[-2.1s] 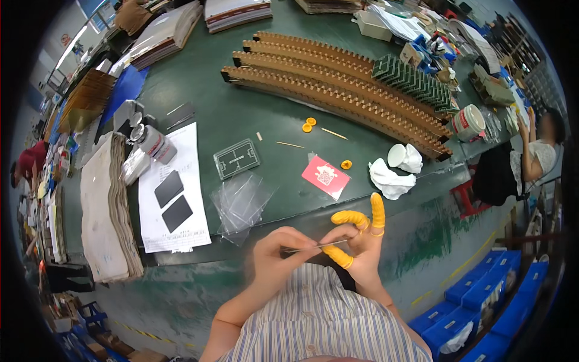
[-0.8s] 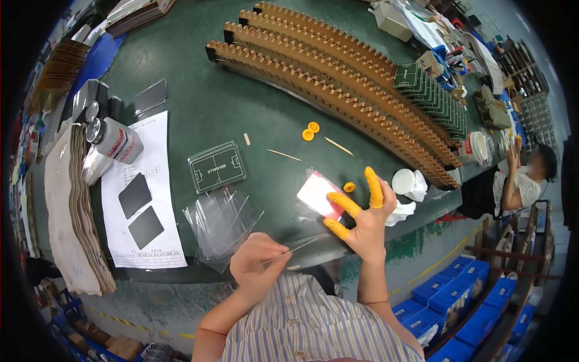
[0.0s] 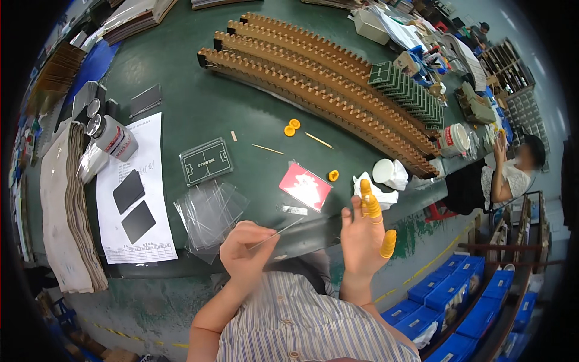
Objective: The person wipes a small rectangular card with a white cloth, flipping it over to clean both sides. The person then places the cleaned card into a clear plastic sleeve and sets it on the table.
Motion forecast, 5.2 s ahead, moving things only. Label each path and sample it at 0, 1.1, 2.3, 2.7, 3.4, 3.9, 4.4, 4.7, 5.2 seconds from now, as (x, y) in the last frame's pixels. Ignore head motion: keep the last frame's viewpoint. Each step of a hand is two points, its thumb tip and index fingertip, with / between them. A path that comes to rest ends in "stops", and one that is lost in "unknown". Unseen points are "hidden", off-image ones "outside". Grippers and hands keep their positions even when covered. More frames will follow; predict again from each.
green card with white soccer field markings: (277, 233) (297, 241) (297, 239) (295, 239) (295, 240) (296, 239) (297, 240) (294, 241) (292, 241)
left hand: (274, 238)/(264, 238) (291, 255)/(289, 250) (292, 251)/(289, 247) (288, 251)/(286, 246) (287, 251)/(286, 248) (286, 251)/(288, 247) (289, 253)/(288, 248) (288, 252)/(285, 249) (285, 251)/(282, 250)
right hand: (395, 234)/(369, 193) (290, 274)/(292, 261) (294, 266)/(298, 252) (290, 268)/(293, 255) (292, 265)/(290, 256) (292, 266)/(291, 258) (292, 265)/(290, 259) (300, 258)/(301, 248) (303, 257)/(308, 243)

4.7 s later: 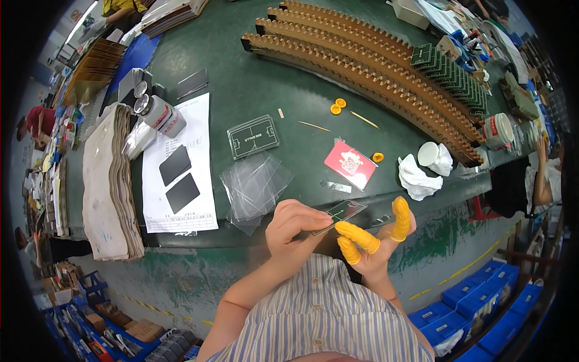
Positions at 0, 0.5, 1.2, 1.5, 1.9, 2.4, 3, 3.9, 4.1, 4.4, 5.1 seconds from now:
green card with white soccer field markings: (336, 216) (334, 217) (332, 218) (330, 218) (328, 218) (326, 219) (324, 218) (324, 218) (328, 218) (323, 222) (318, 220)
left hand: (329, 228)/(326, 223) (326, 226)/(323, 224) (324, 229)/(319, 228) (323, 228)/(318, 229) (321, 229)/(316, 228) (319, 229)/(313, 229) (318, 228)/(311, 229) (316, 223)/(310, 218) (319, 221)/(305, 206) (320, 224)/(308, 216) (318, 226)/(310, 222)
right hand: (340, 235)/(342, 224) (343, 234)/(349, 220) (349, 229)/(352, 217) (359, 222)/(364, 209) (345, 228)/(350, 215) (357, 221)/(362, 209) (345, 228)/(348, 216) (343, 234)/(356, 210) (365, 201)/(381, 181) (359, 182)/(369, 163) (348, 178)/(358, 160)

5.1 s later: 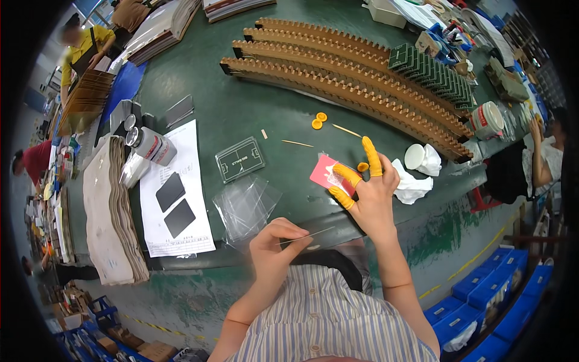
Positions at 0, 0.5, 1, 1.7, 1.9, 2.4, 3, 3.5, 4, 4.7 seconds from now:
left hand: (308, 241)/(299, 238) (311, 242)/(305, 240) (312, 243)/(308, 242) (313, 246)/(309, 246) (312, 246)/(306, 246) (310, 248)/(306, 246) (308, 247)/(302, 250) (309, 248)/(306, 249) (315, 248)/(311, 248) (317, 250)/(316, 246)
right hand: (335, 191)/(343, 172) (336, 190)/(344, 170) (337, 255)/(337, 241) (330, 254)/(329, 245) (328, 256)/(328, 247) (322, 260)/(328, 238) (320, 264)/(320, 247) (322, 260)/(322, 246) (334, 257)/(357, 232) (339, 257)/(376, 231)

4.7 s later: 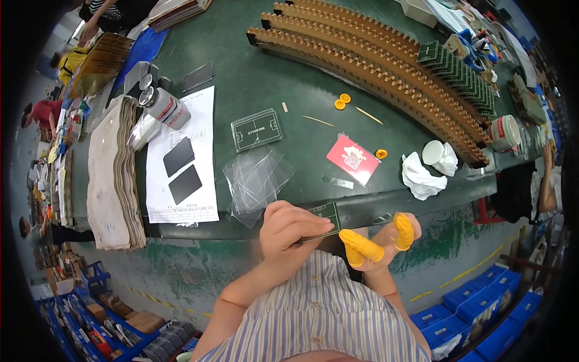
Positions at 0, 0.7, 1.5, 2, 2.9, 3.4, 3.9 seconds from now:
green card with white soccer field markings: (318, 223) (317, 222) (321, 219) (319, 218) (320, 220) (319, 231) (332, 232)
left hand: (326, 232)/(326, 228) (321, 231)/(319, 232) (318, 229)/(315, 231) (318, 228)/(311, 232) (311, 231)/(294, 233) (311, 239)/(289, 236) (316, 230)/(318, 227)
right hand: (347, 242)/(390, 220) (344, 240)/(379, 220) (339, 243)/(338, 230) (339, 247)/(340, 231) (331, 240)/(383, 192) (331, 236)/(378, 186) (326, 244)/(362, 182)

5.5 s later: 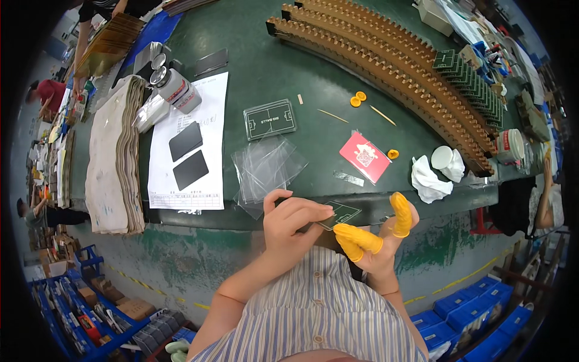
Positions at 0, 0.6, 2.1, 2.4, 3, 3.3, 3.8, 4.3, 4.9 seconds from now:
green card with white soccer field markings: (335, 214) (326, 217) (333, 223) (339, 230) (335, 227) (335, 226) (333, 225) (324, 222) (324, 219)
left hand: (318, 219)/(326, 215) (329, 221)/(319, 222) (325, 225)/(325, 222) (329, 230)/(336, 226) (320, 232)/(333, 227) (323, 231)/(332, 226) (325, 229)/(330, 225) (322, 221)/(321, 220) (322, 219)/(321, 217)
right hand: (340, 234)/(349, 218) (341, 231)/(373, 202) (344, 238)/(397, 198) (337, 242)/(352, 213) (336, 240)/(377, 219) (339, 236)/(378, 215) (339, 236)/(367, 216) (369, 169)/(381, 149) (363, 172)/(374, 150)

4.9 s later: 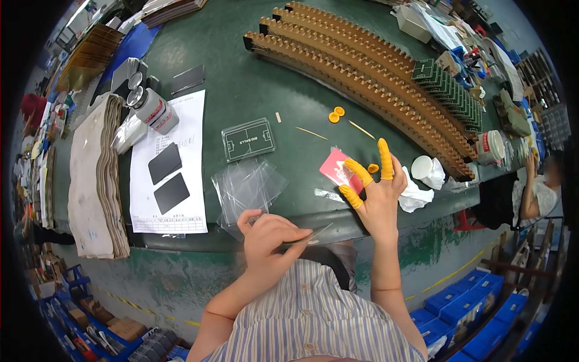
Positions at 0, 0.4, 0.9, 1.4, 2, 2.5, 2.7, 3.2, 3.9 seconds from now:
green card with white soccer field markings: (308, 237) (306, 239) (317, 241) (319, 242) (319, 240) (319, 240) (319, 241) (319, 245) (321, 247)
left hand: (305, 238)/(304, 236) (304, 240)/(305, 236) (311, 246)/(317, 239) (313, 249)/(319, 242) (313, 247)/(320, 239) (312, 247)/(319, 239) (312, 247)/(319, 239) (314, 252)/(320, 245) (316, 255)/(323, 247)
right hand: (343, 188)/(354, 165) (400, 212)/(385, 175) (343, 262)/(351, 247) (331, 259)/(363, 234) (343, 252)/(347, 243) (335, 254)/(338, 242) (335, 254)/(341, 240) (356, 259)/(400, 245) (368, 260)/(399, 237)

